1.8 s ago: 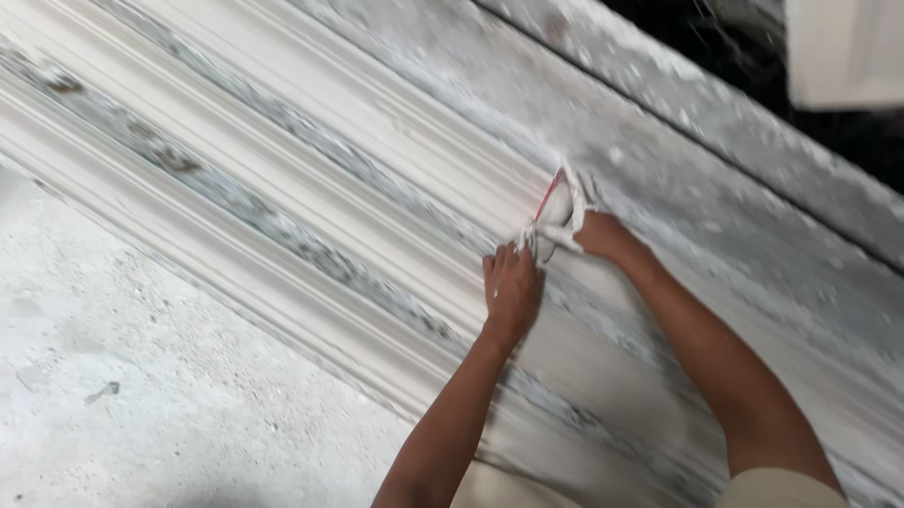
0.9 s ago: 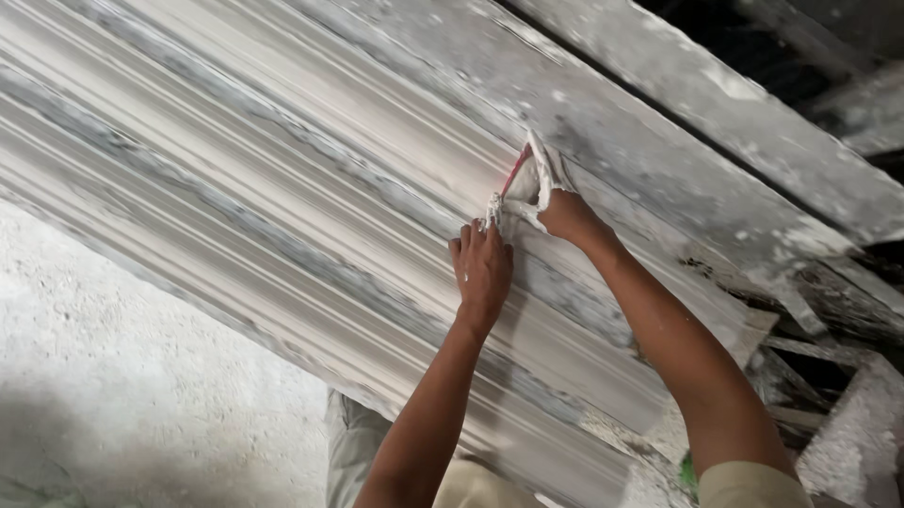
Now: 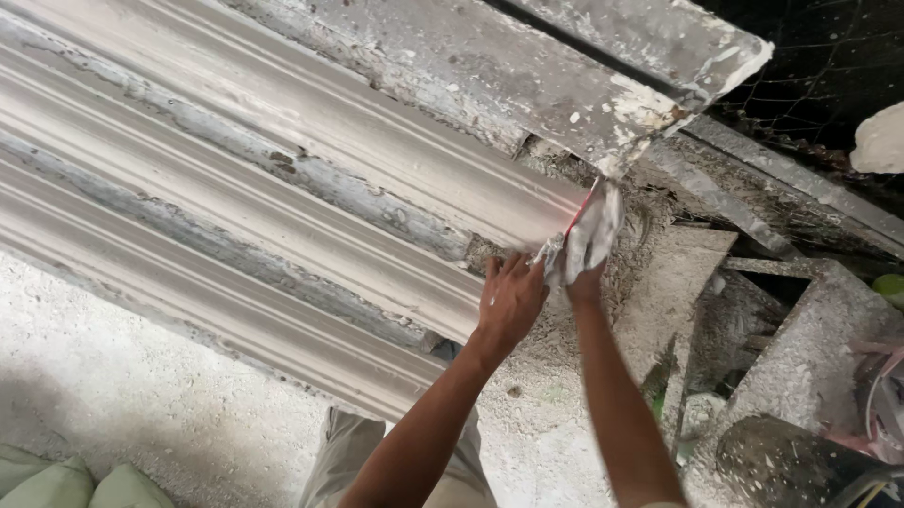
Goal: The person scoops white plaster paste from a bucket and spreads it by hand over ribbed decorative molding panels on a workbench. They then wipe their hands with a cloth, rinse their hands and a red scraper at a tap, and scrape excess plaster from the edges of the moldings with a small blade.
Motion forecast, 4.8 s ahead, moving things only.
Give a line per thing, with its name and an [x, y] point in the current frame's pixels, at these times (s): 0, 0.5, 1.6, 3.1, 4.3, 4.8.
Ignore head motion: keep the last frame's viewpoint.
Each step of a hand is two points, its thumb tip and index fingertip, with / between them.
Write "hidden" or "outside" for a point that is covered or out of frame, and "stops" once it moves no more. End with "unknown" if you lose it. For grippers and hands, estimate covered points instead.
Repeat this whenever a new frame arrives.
red and white plastic scraper: [578, 216] [622, 259] [86, 16] outside outside outside
left hand: [544, 288]/[542, 258] [604, 313]/[607, 298] [117, 110]/[127, 86] outside outside outside
right hand: [552, 228]/[585, 203] [579, 276]/[574, 261] [356, 60]/[345, 65] outside outside outside

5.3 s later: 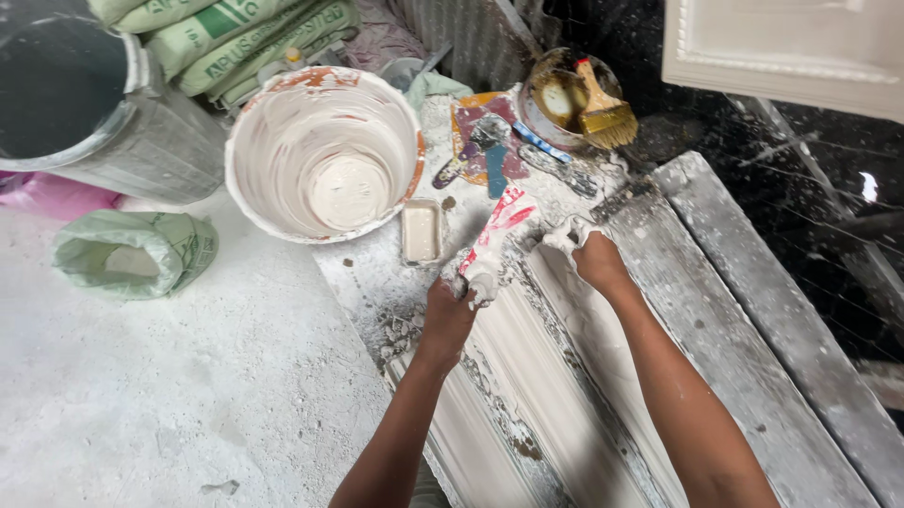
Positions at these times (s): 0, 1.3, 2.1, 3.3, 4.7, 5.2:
red and white plastic scraper: [494, 230] [502, 220] [515, 223] [562, 261] [601, 322] [649, 389]
left hand: [478, 290]/[474, 271] [488, 285]/[486, 263] [515, 296]/[508, 286] [530, 305]/[528, 280] [576, 376]/[575, 341] [618, 451]/[620, 414]
right hand: [576, 252]/[579, 241] [635, 211]/[624, 210] [562, 274]/[573, 250] [568, 275]/[593, 243] [598, 341]/[632, 307] [645, 414]/[670, 369]

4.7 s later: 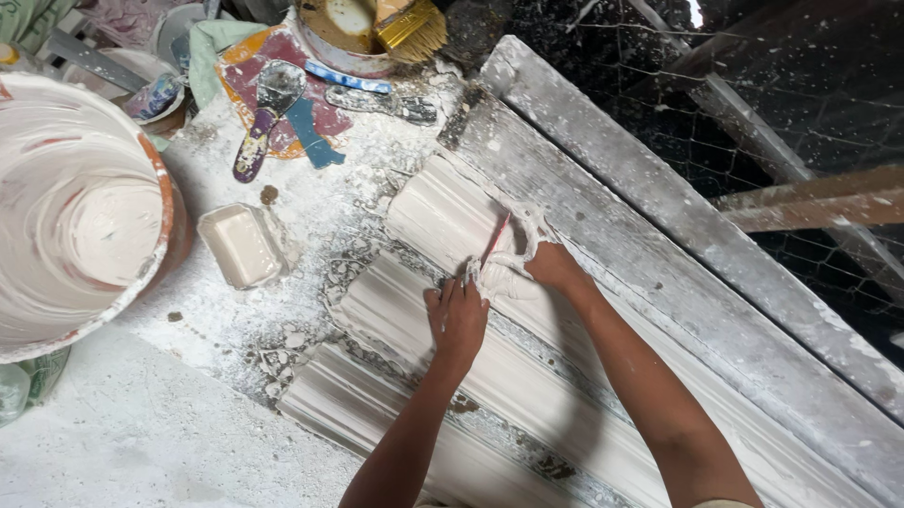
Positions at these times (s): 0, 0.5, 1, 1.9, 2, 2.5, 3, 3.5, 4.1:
red and white plastic scraper: [493, 240] [556, 285] [656, 362] outside outside outside outside outside outside
left hand: [486, 303]/[472, 271] [548, 351]/[538, 319] [663, 430]/[653, 411] outside outside outside outside outside outside
right hand: [498, 258]/[519, 211] [559, 310]/[570, 258] [664, 375]/[666, 351] outside outside outside outside outside outside

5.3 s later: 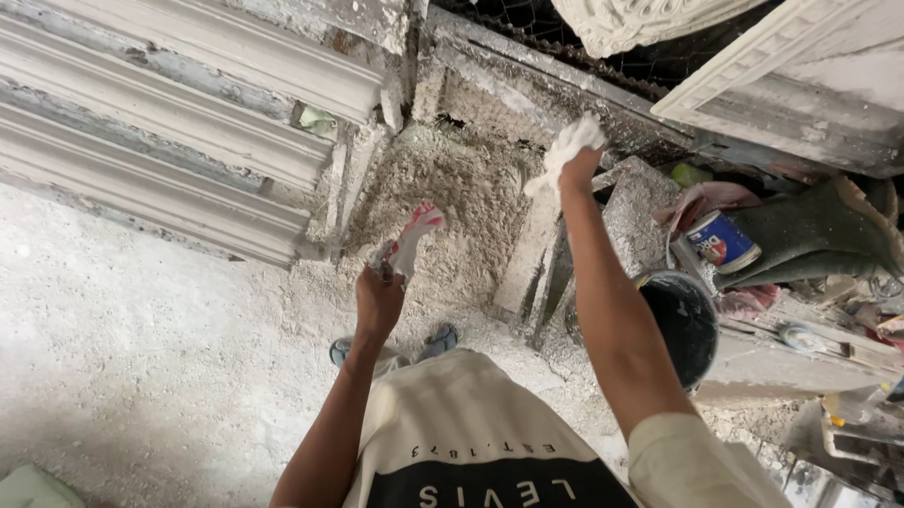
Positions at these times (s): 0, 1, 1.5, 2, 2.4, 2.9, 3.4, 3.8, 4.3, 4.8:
red and white plastic scraper: [411, 237] [498, 171] [512, 212] [452, 186] [478, 205] [476, 226] [449, 171] [478, 265] [613, 494] outside
left hand: [399, 277]/[393, 282] [480, 235]/[486, 224] [486, 268]/[490, 268] [421, 237]/[422, 238] [447, 237]/[443, 233] [428, 240]/[436, 215] [385, 193]/[380, 155] [438, 275]/[438, 234] [583, 482]/[595, 460] outside
right hand: [587, 110]/[573, 135] [542, 154]/[502, 142] [499, 152]/[485, 154] [480, 258]/[482, 224] [485, 267]/[476, 241] [485, 263]/[501, 283] [519, 224]/[530, 234] [548, 331]/[548, 330] outside outside

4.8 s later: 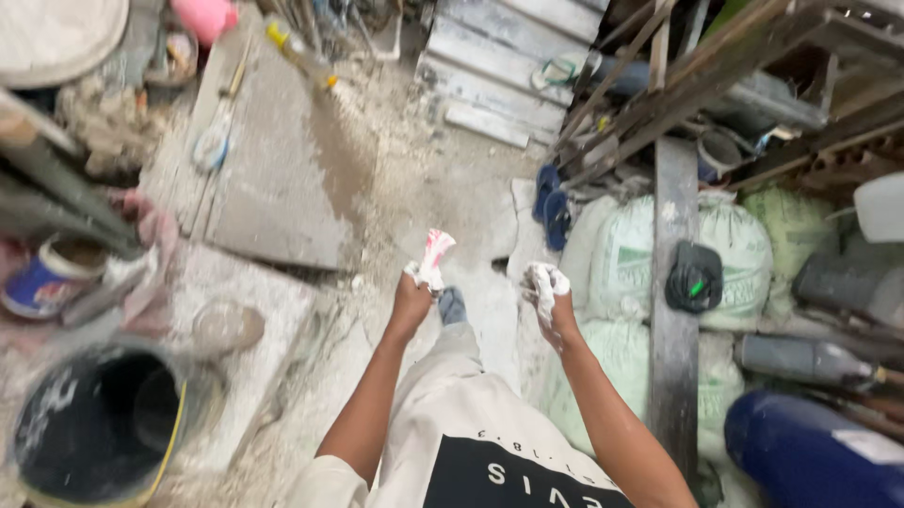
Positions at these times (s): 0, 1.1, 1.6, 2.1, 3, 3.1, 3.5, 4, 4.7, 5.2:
red and white plastic scraper: [434, 255] [404, 63] outside outside [433, 85] [429, 88] [410, 113] [391, 138] [389, 151] [389, 151]
left hand: [426, 281]/[429, 270] [426, 71]/[406, 78] outside outside [443, 64]/[446, 84] [434, 72]/[441, 94] [417, 110]/[415, 124] [393, 146]/[390, 156] [351, 110]/[352, 110] [340, 108]/[349, 110]
right hand: [537, 266]/[530, 264] outside outside outside outside/[394, 2] [389, 20]/[391, 29] [372, 83]/[368, 91] [357, 111]/[356, 121] [346, 112]/[347, 120] [355, 101]/[356, 110]

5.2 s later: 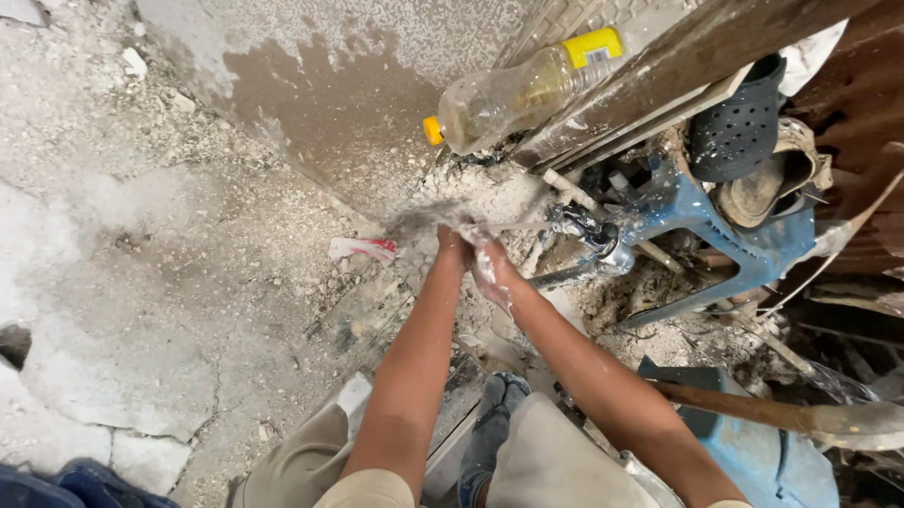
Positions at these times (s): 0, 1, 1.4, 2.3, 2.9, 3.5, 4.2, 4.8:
left hand: [473, 200]/[470, 217] [490, 202]/[483, 201] [497, 200]/[507, 220] [497, 203]/[488, 182] [514, 214]/[478, 207] [473, 200]/[474, 210] [530, 242]/[483, 225] [479, 196]/[481, 206]
right hand: [473, 230]/[464, 227] [463, 180]/[456, 196] [471, 214]/[454, 224] [468, 176]/[467, 191] [404, 175]/[403, 199] [452, 242]/[468, 219] [407, 207]/[419, 211] [459, 189]/[450, 208]

